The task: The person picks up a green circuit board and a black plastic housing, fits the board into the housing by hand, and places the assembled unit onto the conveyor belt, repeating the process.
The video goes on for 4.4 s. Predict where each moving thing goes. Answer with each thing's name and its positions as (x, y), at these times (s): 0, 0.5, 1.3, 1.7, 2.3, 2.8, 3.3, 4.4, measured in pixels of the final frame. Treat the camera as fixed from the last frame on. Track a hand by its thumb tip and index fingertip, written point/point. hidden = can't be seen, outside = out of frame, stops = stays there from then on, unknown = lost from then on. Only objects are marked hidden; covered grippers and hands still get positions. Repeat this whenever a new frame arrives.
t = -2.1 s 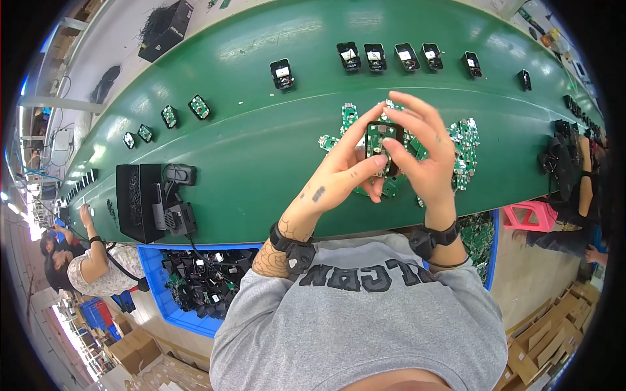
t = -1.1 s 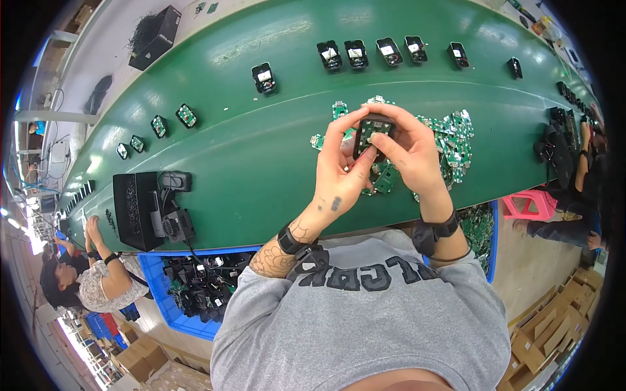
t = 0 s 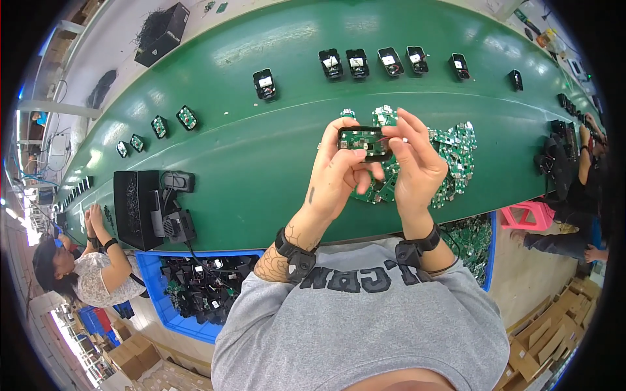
black plastic housing: (364, 144) (367, 137) (358, 141) (354, 145) (354, 147) (359, 145) (355, 166) (339, 120)
green circuit board: (362, 143) (367, 137) (352, 141) (352, 142) (351, 145) (350, 155) (349, 164) hidden
left hand: (358, 153)/(358, 121) (358, 144)/(357, 117) (359, 153)/(360, 125) (361, 159)/(357, 127) (363, 164)/(357, 132) (361, 155)/(356, 127) (350, 156)/(350, 169) (343, 127)/(320, 100)
right hand: (391, 142)/(391, 124) (393, 143)/(385, 126) (389, 151)/(386, 152) (383, 154)/(383, 153) (383, 159)/(379, 153) (381, 151)/(378, 146) (380, 176)/(370, 166) (382, 169)/(368, 148)

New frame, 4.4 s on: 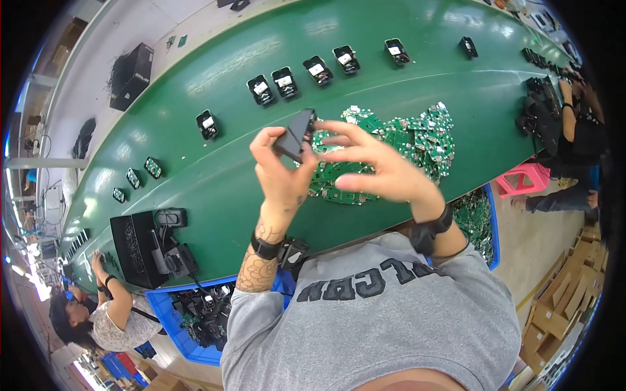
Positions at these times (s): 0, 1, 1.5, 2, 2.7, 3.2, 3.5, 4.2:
black plastic housing: (294, 136) (175, 137) stops
black plastic housing: (206, 124) (218, 129) (329, 135) (343, 138) (365, 134) (384, 148) (382, 142) (378, 142)
green circuit board: hidden (424, 103) (378, 121) (368, 132) (363, 133) (382, 143) (381, 139) (375, 140)
left hand: (302, 142)/(272, 121) (221, 127)/(215, 117) (322, 138)/(316, 110) (342, 143)/(332, 108) (372, 147)/(340, 98) (389, 157)/(387, 116) (385, 150)/(377, 113) (383, 147)/(361, 123)
right hand: (346, 176)/(329, 158) (439, 112)/(436, 99) (398, 135)/(395, 112) (383, 149)/(385, 121) (384, 151)/(383, 131) (383, 146)/(373, 118) (395, 139)/(389, 109) (406, 138)/(391, 141)

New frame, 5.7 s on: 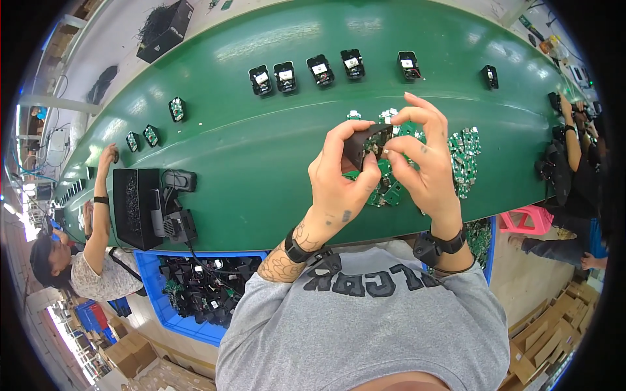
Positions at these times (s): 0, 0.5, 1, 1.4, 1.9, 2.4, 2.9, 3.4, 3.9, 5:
black plastic housing: (366, 146) (373, 146) (388, 147) (390, 159) (394, 137) (363, 116) (209, 102) (203, 107) stops
green circuit board: (375, 145) (385, 143) (388, 152) (389, 158) (288, 121) (236, 107) (209, 101) (203, 106) stops
black plastic housing: (260, 81) (260, 81) (260, 81) (260, 81) (260, 81) (260, 81) (260, 81) (243, 88) (384, 140) (421, 155)
green circuit board: hidden hidden hidden hidden hidden hidden (435, 135) (452, 118) (408, 137) (416, 151)
left hand: (373, 154)/(363, 122) (377, 158)/(372, 125) (380, 148)/(379, 123) (372, 146)/(377, 135) (389, 144)/(387, 116) (351, 123)/(331, 96) (199, 97)/(192, 87) (241, 87)/(237, 79) (372, 132)/(383, 111) (424, 174)/(409, 116)
right hand: (393, 156)/(392, 153) (394, 157)/(391, 152) (399, 147)/(393, 140) (408, 173)/(401, 163) (403, 143)/(406, 136) (400, 157)/(391, 146) (438, 133)/(446, 130) (463, 113)/(465, 113) (412, 117)/(410, 116) (417, 146)/(417, 118)

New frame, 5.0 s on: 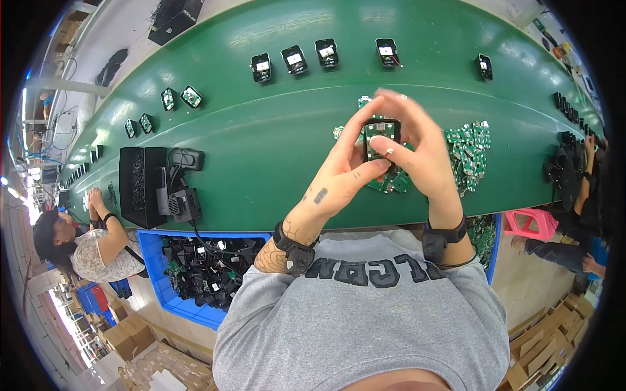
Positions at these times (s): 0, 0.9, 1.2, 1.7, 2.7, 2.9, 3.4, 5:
black plastic housing: (381, 144) (394, 136) (396, 121) (408, 138) (404, 126) (411, 126) (417, 139) (219, 82)
green circuit board: (380, 140) (408, 134) (404, 116) (414, 133) (418, 122) (430, 122) (422, 137) (219, 80)
left hand: (386, 164)/(376, 104) (389, 147)/(372, 105) (394, 144)/(367, 101) (394, 153)/(401, 120) (392, 139)/(390, 110) (395, 140)/(394, 111) (383, 132)/(395, 133) (210, 81)/(204, 74)
right hand: (382, 135)/(384, 106) (388, 136)/(385, 101) (392, 145)/(391, 138) (411, 137)/(411, 134) (410, 142)/(410, 140) (414, 141)/(412, 137) (421, 158)/(415, 147) (427, 107)/(426, 101)

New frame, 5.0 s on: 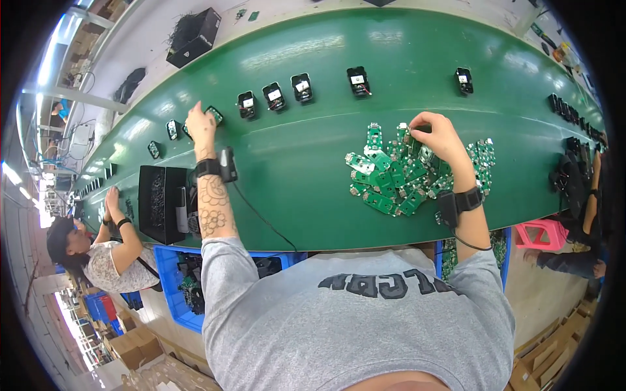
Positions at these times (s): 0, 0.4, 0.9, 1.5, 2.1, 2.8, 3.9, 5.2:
black plastic housing: (246, 105) (252, 104) (339, 131) (355, 129) (374, 130) (398, 137) (413, 139) (404, 146)
green circuit board: (416, 139) (428, 126) (380, 131) (373, 140) (375, 135) (389, 137) (400, 137) (406, 147)
left hand: (210, 112)/(205, 105) (255, 103)/(252, 95) (330, 134)/(319, 106) (356, 148)/(339, 105) (381, 154)/(353, 105) (401, 152)/(376, 108) (405, 150)/(399, 119) (402, 157)/(394, 132)
right hand: (414, 131)/(414, 124) (436, 123)/(434, 115) (401, 138)/(391, 134) (393, 140)/(390, 137) (396, 146)/(395, 141) (409, 147)/(410, 145) (406, 156)/(405, 142) (418, 159)/(420, 158)

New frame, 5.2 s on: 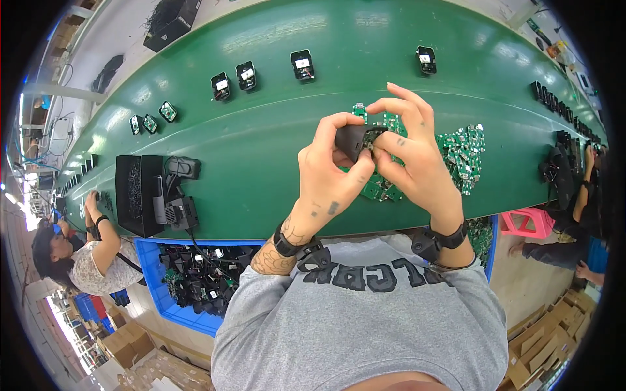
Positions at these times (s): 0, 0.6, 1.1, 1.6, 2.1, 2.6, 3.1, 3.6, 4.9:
black plastic housing: (356, 141) (375, 139) (373, 147) (374, 144) (367, 124) (303, 96) (193, 99) hidden (208, 89)
green circuit board: (371, 138) (373, 143) (374, 146) (374, 143) (378, 118) (304, 97) (193, 98) hidden (208, 88)
black plastic housing: (221, 87) (221, 87) (221, 87) (221, 87) (221, 87) (221, 87) (221, 87) (209, 93) (388, 123)
green circuit board: hidden hidden hidden hidden hidden hidden hidden (407, 108) (415, 136)
left hand: (366, 149)/(356, 120) (374, 142)/(362, 116) (351, 134)/(357, 127) (353, 132)/(363, 127) (365, 137)/(350, 107) (284, 103)/(281, 77) (189, 87)/(187, 79) (207, 99)/(201, 90) (381, 141)/(376, 104)
right hand: (385, 152)/(387, 151) (386, 142)/(382, 133) (390, 163)/(376, 153) (385, 150)/(378, 144) (373, 134)/(375, 127) (380, 145)/(369, 133) (372, 112)/(382, 98) (409, 103)/(405, 88) (422, 157)/(432, 126)

